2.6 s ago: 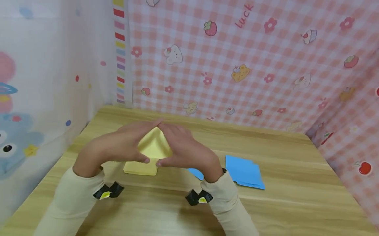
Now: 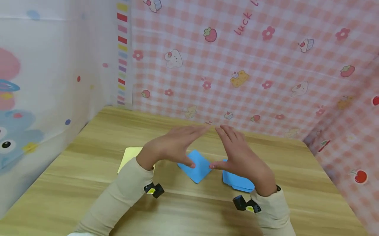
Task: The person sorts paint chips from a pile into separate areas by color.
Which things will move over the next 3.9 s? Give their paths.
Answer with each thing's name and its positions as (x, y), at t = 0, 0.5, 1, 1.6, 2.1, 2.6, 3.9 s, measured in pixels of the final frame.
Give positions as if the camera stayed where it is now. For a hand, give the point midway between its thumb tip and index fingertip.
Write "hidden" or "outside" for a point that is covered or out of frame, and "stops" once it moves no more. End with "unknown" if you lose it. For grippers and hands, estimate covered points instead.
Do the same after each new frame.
blue paint chip: (196, 167) (196, 167) (195, 165) (198, 166) (200, 166) (202, 148) (246, 173)
left hand: (202, 145) (195, 156) (191, 164) (193, 165) (193, 166) (195, 150) (234, 170)
right hand: (211, 146) (200, 161) (196, 170) (200, 166) (200, 164) (206, 151) (241, 171)

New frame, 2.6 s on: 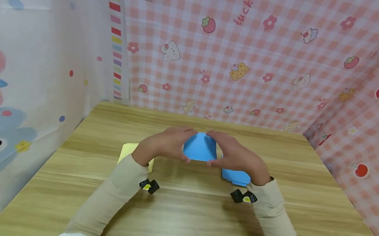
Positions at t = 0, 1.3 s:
blue paint chip: (200, 147) (240, 170)
left hand: (194, 147) (234, 166)
right hand: (205, 147) (240, 167)

